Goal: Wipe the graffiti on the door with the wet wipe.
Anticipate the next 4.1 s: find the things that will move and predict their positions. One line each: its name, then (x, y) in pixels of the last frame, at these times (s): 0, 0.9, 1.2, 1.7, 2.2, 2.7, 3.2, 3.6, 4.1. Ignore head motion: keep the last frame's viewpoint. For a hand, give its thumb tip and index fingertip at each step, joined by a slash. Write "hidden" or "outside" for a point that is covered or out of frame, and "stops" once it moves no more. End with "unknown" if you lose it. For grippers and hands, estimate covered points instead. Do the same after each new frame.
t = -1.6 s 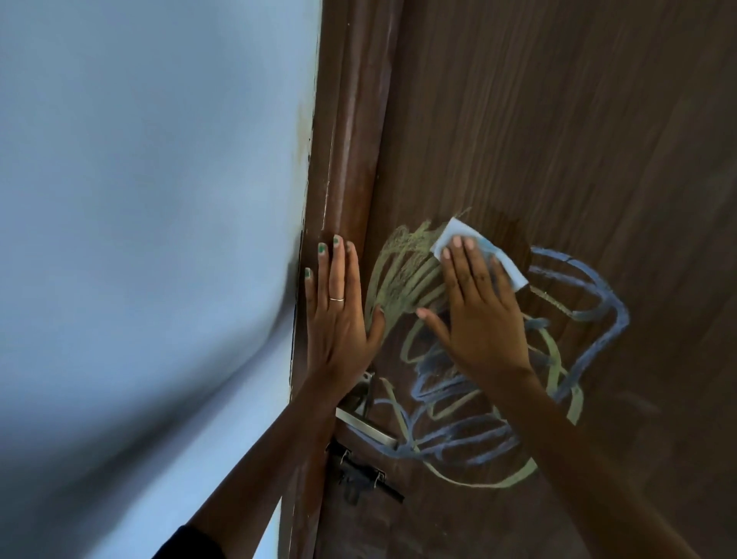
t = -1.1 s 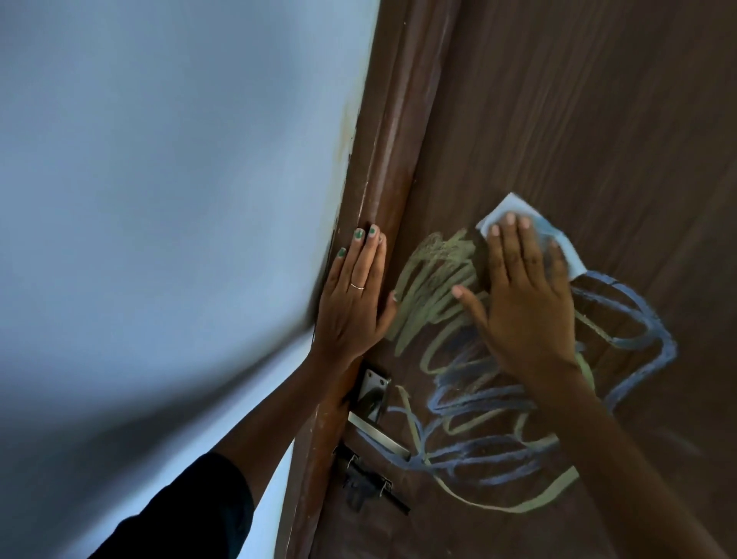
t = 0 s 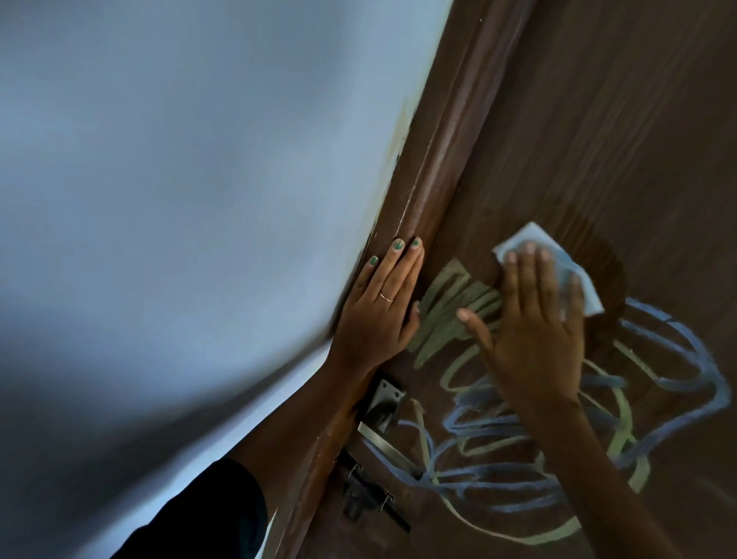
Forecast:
white wet wipe: (548, 269) (735, 332) (714, 319) (733, 431) outside (699, 403) (625, 362) (567, 330) (524, 312)
right hand: (459, 305)/(516, 254) (591, 341)/(692, 303) (592, 349)/(675, 301) (606, 431)/(688, 397) (605, 396)/(692, 367) (577, 380)/(668, 369) (512, 348)/(591, 333) (471, 341)/(535, 312) (439, 342)/(492, 300)

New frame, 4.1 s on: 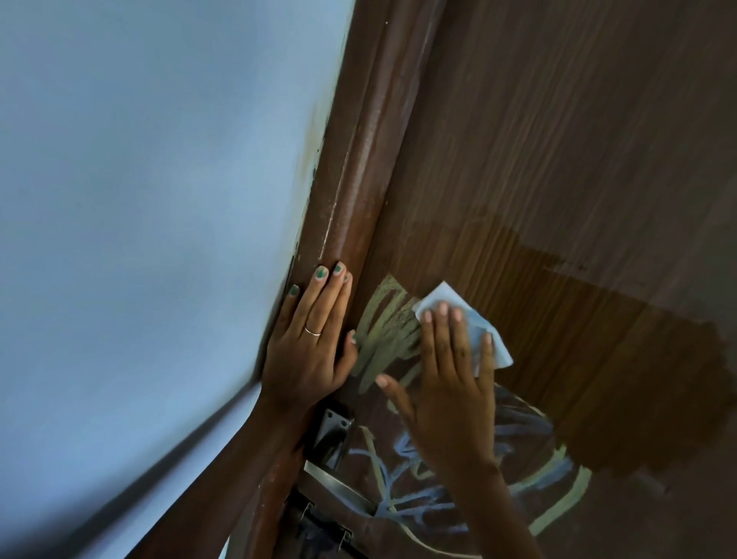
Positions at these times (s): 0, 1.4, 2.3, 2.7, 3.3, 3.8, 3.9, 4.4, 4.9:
white wet wipe: (463, 326) (422, 271) (395, 325) (390, 338) (385, 355) (374, 387) (381, 393) (402, 371) (451, 342)
right hand: (380, 367)/(432, 315) (349, 335)/(390, 273) (337, 375)/(368, 331) (327, 414)/(352, 354) (326, 447)/(347, 383) (350, 493)/(355, 410) (359, 502)/(364, 414) (358, 452)/(384, 387) (390, 403)/(424, 341)

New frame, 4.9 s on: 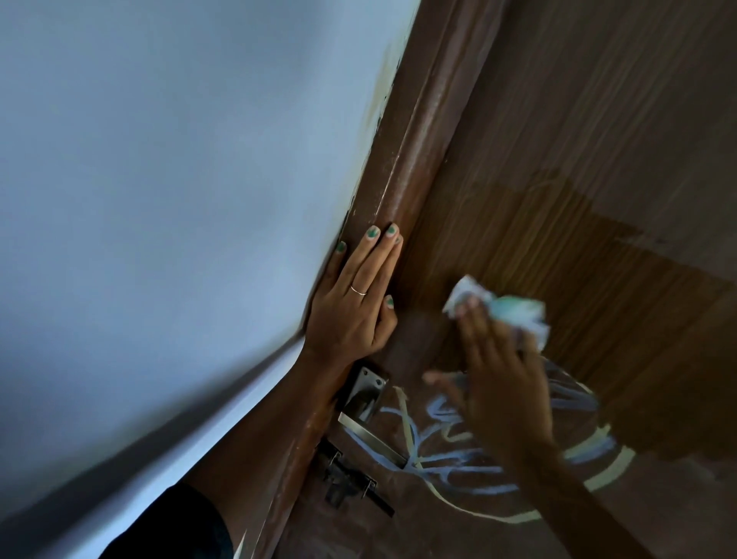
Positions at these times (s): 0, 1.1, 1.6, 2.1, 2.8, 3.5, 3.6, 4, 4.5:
white wet wipe: (497, 311) (672, 421) (585, 499) (584, 500) (619, 428) (547, 429) (624, 399) (506, 368) (493, 380)
right hand: (430, 365)/(468, 308) (556, 429)/(627, 393) (516, 506)/(552, 470) (515, 508)/(548, 474) (517, 437)/(574, 403) (476, 453)/(517, 412) (522, 409)/(582, 375) (430, 395)/(477, 353) (422, 406)/(467, 367)

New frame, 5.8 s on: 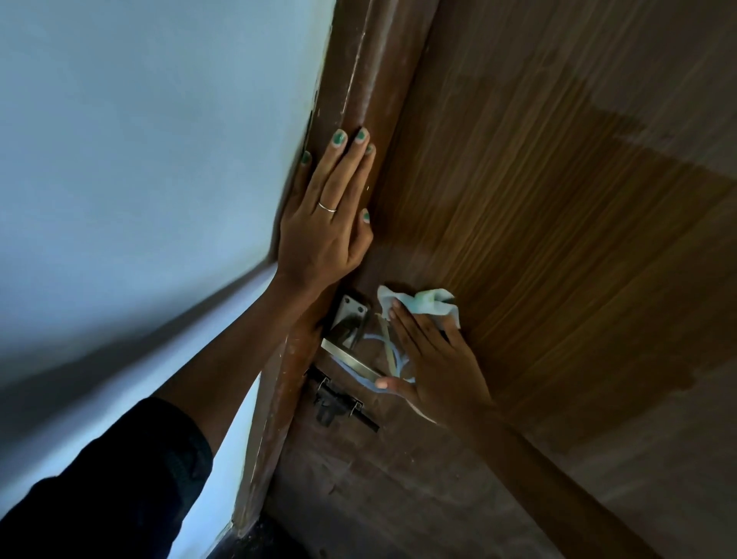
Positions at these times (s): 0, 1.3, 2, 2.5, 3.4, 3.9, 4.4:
white wet wipe: (419, 305) (373, 352) (404, 367) (427, 357) (432, 401) (478, 413) (535, 436)
right hand: (376, 371)/(400, 312) (366, 429)/(364, 368) (387, 440)/(388, 379) (398, 405)/(404, 357) (413, 447)/(416, 402) (445, 453)/(450, 407) (481, 458)/(500, 424)

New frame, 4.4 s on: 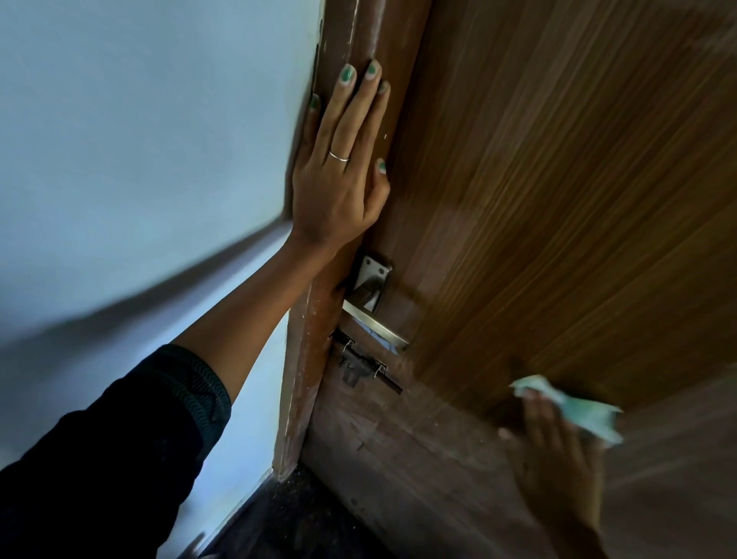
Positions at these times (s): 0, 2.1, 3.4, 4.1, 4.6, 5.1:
white wet wipe: (568, 407) (417, 357) (665, 394) (731, 79) (476, 110) (492, 222)
right hand: (506, 425)/(529, 392) (378, 395)/(395, 356) (569, 396)/(613, 365) (554, 162)/(658, 72) (402, 191)/(441, 118) (487, 248)/(477, 235)

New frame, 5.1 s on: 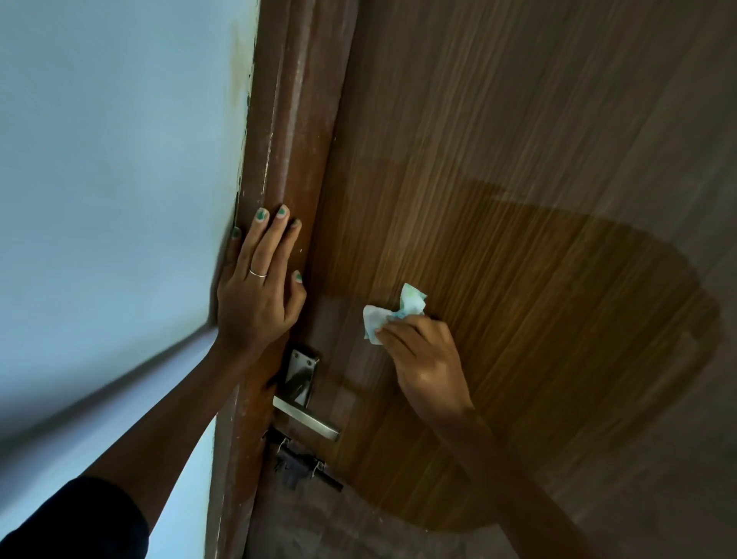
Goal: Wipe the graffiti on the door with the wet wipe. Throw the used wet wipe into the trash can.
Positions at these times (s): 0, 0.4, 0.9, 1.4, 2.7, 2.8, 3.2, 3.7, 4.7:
white wet wipe: (394, 313) (431, 297) (456, 294) (409, 255) (473, 400) (461, 417) (427, 463) (412, 510) outside
left hand: (290, 262)/(288, 216) (291, 261)/(292, 219) (289, 261)/(295, 226) (291, 261)/(297, 235) (296, 276)/(296, 246) (303, 283)/(301, 253) (355, 381)/(358, 358) (397, 508)/(406, 504) outside
right hand: (393, 336)/(384, 325) (442, 293)/(444, 280) (467, 285)/(466, 281) (369, 313)/(408, 259) (480, 424)/(472, 398) (467, 433)/(459, 413) (431, 476)/(425, 459) (414, 531)/(414, 512) outside

